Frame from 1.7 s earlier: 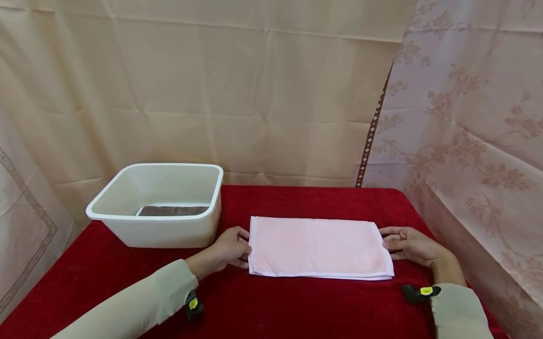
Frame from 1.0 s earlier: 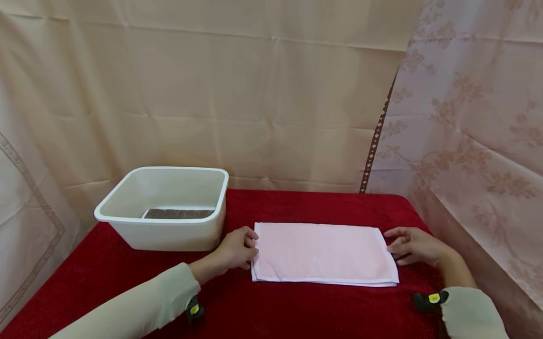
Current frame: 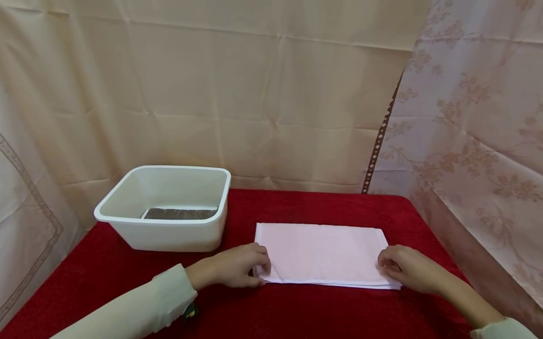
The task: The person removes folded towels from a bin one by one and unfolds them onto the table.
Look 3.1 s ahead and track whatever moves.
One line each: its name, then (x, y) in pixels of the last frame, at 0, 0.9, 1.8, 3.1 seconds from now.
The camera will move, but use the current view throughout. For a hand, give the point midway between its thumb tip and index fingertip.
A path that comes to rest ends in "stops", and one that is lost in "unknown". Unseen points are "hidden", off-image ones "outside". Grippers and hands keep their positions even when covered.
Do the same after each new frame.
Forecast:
left hand: (266, 279) (265, 273) (268, 252) (268, 207)
right hand: (381, 271) (390, 282) (389, 256) (379, 214)

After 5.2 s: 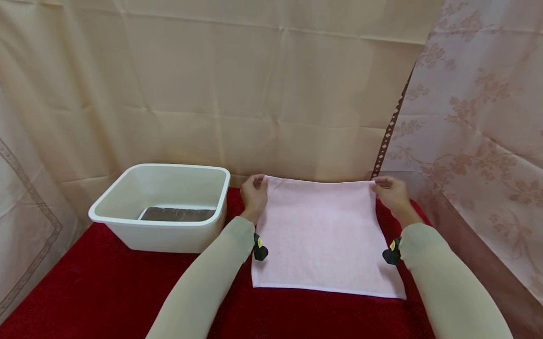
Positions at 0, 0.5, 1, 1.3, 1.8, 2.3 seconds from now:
right hand: (372, 183) (366, 185) (362, 191) (364, 195) (365, 197) (367, 189)

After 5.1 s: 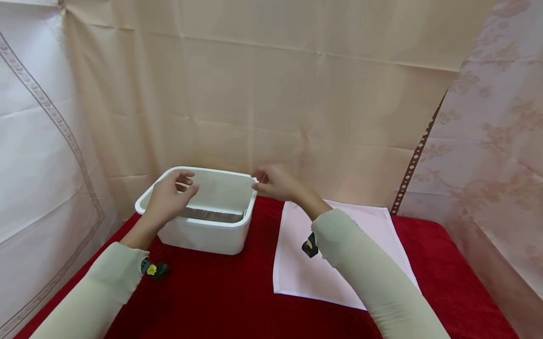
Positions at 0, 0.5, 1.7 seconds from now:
left hand: (197, 180) (167, 181) (148, 192)
right hand: (254, 183) (234, 185) (215, 194)

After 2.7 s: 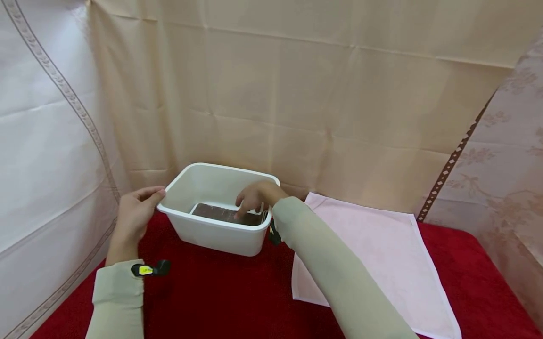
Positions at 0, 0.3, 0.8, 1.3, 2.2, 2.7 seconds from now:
brown towel with white trim: (227, 216) (227, 216) (227, 215) (227, 215) (228, 208) (239, 191)
right hand: (235, 211) (237, 214) (241, 219) (241, 214) (238, 193) (245, 170)

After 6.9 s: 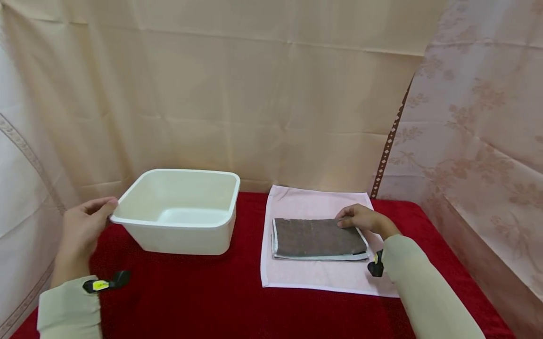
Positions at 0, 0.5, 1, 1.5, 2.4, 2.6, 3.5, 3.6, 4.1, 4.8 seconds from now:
left hand: (121, 199) (134, 174) (198, 169) (264, 176) (295, 207) (287, 208) (281, 224) (281, 220) (285, 233) (298, 236)
right hand: (337, 224) (337, 224) (338, 224) (337, 224) (341, 224) (345, 224) (358, 237) (359, 232) (358, 219) (357, 233)

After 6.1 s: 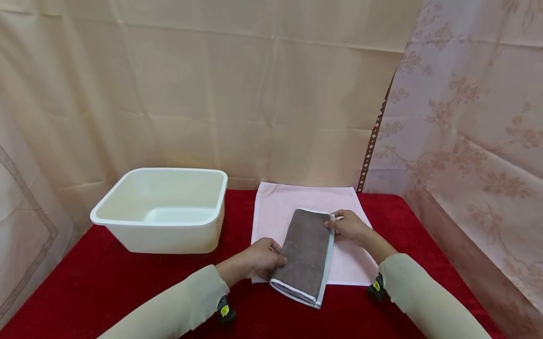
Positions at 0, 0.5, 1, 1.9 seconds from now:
brown towel with white trim: (305, 254) (306, 254) (310, 250) (360, 243)
left hand: (285, 258) (292, 241) (295, 239) (342, 236)
right hand: (327, 222) (322, 238) (324, 229) (368, 224)

